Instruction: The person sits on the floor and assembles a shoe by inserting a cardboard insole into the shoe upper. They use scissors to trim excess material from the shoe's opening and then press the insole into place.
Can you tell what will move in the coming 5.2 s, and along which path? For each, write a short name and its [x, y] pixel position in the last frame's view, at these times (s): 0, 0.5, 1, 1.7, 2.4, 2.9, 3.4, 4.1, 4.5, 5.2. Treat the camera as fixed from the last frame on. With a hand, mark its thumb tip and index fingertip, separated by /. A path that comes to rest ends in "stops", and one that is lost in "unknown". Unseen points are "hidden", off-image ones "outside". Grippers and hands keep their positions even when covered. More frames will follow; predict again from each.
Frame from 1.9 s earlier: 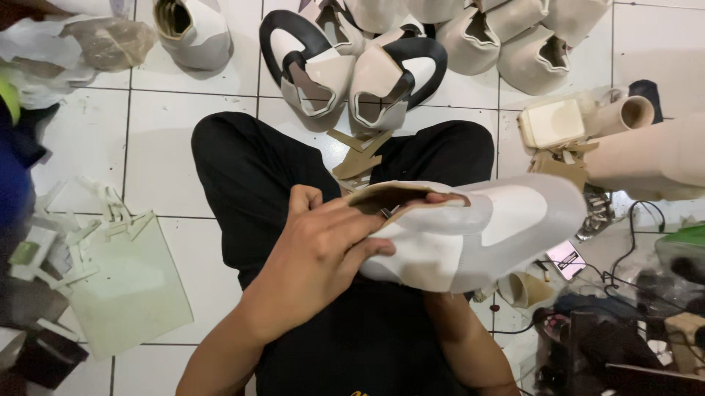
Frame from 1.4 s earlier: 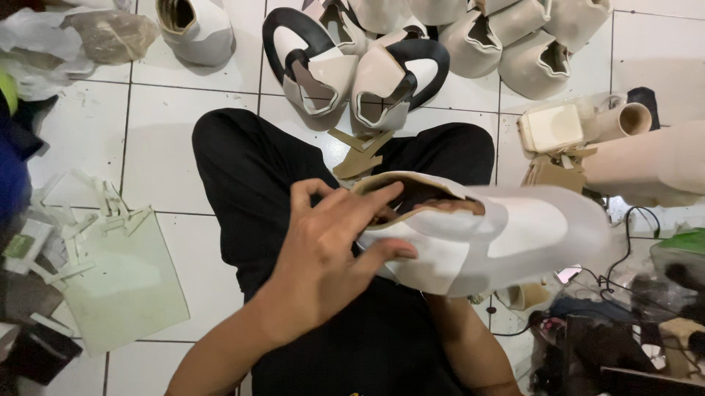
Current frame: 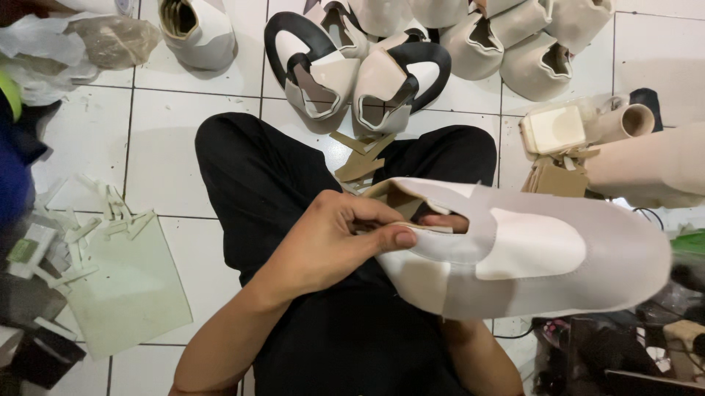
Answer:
white and grey shoe upper: [507, 253] [501, 265] [394, 231] [382, 253] [366, 264] [376, 260] [350, 257] [373, 257] [378, 251] [354, 262]
left hand: [417, 242]/[417, 244] [415, 244]/[409, 242] [375, 213]/[375, 160] [380, 254]/[374, 226] [371, 260]/[354, 244] [360, 257]/[333, 249] [366, 256]/[350, 243] [362, 252]/[345, 244] [372, 247]/[329, 238] [371, 249]/[363, 240]
right hand: [468, 278]/[436, 225] [452, 250]/[426, 236] [412, 323]/[405, 297] [388, 241]/[386, 221] [373, 229]/[378, 230] [373, 235]/[377, 237] [367, 258]/[366, 242] [369, 243]/[387, 235] [367, 232]/[380, 230] [385, 252]/[381, 240]

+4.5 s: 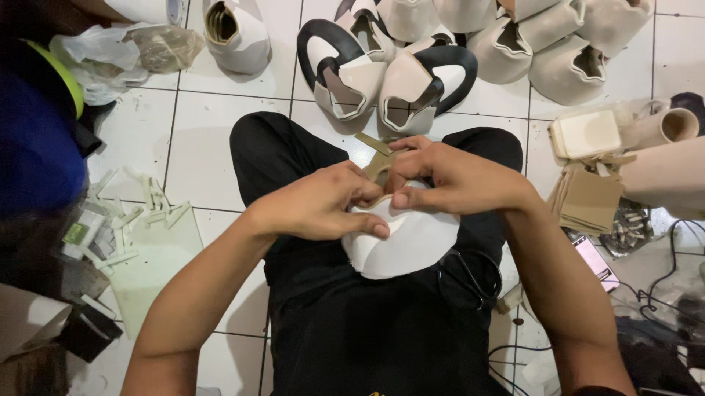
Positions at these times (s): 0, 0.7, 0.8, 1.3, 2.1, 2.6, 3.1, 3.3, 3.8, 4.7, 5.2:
white and grey shoe upper: [399, 236] [375, 248] [359, 244] [366, 229] [343, 102] [361, 96] [378, 121] [402, 99] [413, 110] [404, 155] [387, 149]
left hand: [393, 234]/[352, 223] [392, 236]/[385, 229] [392, 233]/[383, 224] [385, 207]/[378, 203] [400, 183]/[372, 128] [407, 179]/[390, 145] [415, 199]/[398, 169] [422, 195]/[405, 175] [415, 197]/[408, 192] [407, 210]/[392, 211] [405, 196]/[393, 194]
right hand: [389, 216]/[401, 217] [405, 238]/[402, 228] [400, 252]/[397, 232] [404, 218]/[416, 209] [396, 182]/[409, 175] [416, 170]/[424, 168] [425, 167]/[416, 170] [430, 158]/[431, 162] [433, 156]/[426, 152] [436, 142]/[422, 148] [420, 161]/[407, 159]

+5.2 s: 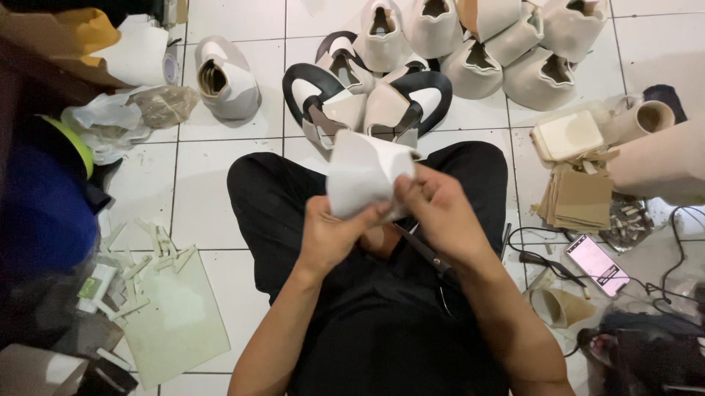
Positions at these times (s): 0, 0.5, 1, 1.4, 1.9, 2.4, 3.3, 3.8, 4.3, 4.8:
white and grey shoe upper: [366, 176] [358, 200] [375, 226] [371, 230] [368, 223] [368, 206] [362, 220] [358, 196] [333, 158] [382, 181]
left hand: [388, 217]/[378, 217] [386, 199]/[375, 206] [394, 198]/[380, 207] [392, 193]/[379, 199] [389, 193]/[372, 209] [391, 207]/[375, 227] [380, 209]/[371, 189] [335, 190]/[361, 176] [333, 192]/[347, 162] [343, 205]/[346, 173]
right hand: [394, 185]/[384, 183] [388, 187]/[392, 174] [388, 192]/[396, 176] [383, 192]/[386, 180] [392, 189]/[391, 185] [383, 193]/[385, 186] [390, 199]/[391, 189] [391, 223]/[398, 225] [396, 249]/[399, 235] [402, 222]/[392, 198]

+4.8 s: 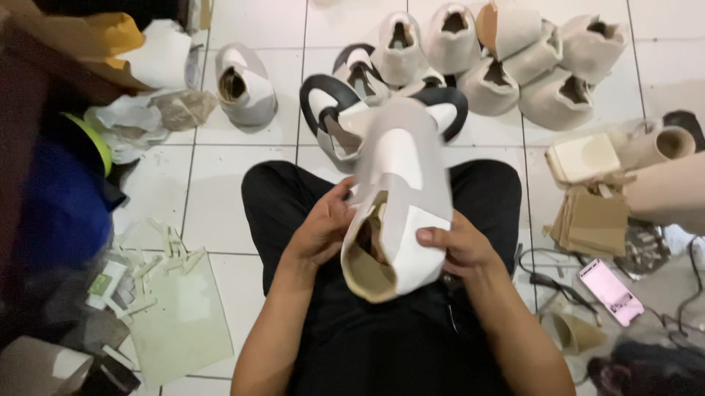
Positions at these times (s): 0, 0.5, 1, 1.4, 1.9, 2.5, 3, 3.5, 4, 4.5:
white and grey shoe upper: [399, 198] [375, 237] [387, 230] [394, 237] [390, 218] [364, 186] [379, 186] [393, 207] [383, 186] [391, 199]
large black scissors: [452, 291] [452, 291] [452, 291] [452, 291] [452, 291] [452, 291] [452, 291] [462, 275] [467, 266] [478, 268]
left hand: [359, 220]/[362, 188] [356, 222]/[373, 227] [357, 236]/[376, 239] [364, 238]/[381, 231] [366, 215]/[385, 217] [336, 157]/[382, 156] [365, 185]/[384, 176] [369, 200]/[382, 194] [367, 192]/[377, 175] [370, 193]/[386, 190]
right hand: [418, 241]/[408, 216] [375, 303]/[372, 245] [394, 264]/[394, 245] [411, 255]/[405, 239] [391, 234]/[391, 217] [411, 231]/[409, 216] [377, 228]/[378, 211] unknown

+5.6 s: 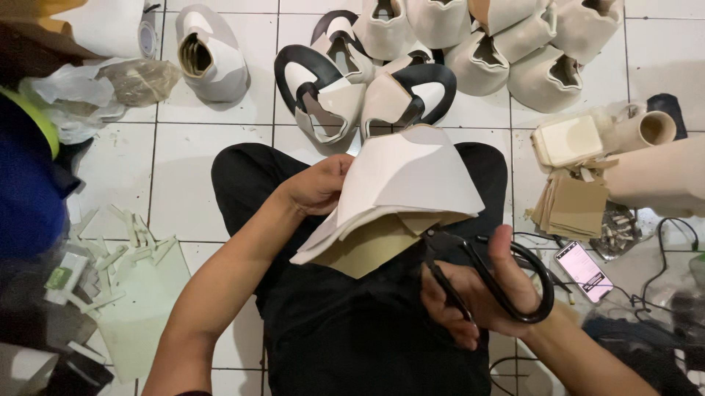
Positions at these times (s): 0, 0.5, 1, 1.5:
white and grey shoe upper: [388, 200] [396, 196] [379, 166] [358, 144]
large black scissors: [463, 255] [476, 250] [460, 258] [431, 274]
left hand: [365, 194]/[382, 191] [369, 190]/[390, 181] [355, 169]/[370, 155] [341, 144]/[349, 121]
right hand: [513, 239]/[446, 305] [510, 224]/[457, 296] [468, 278]/[466, 306] [449, 317]/[461, 283]

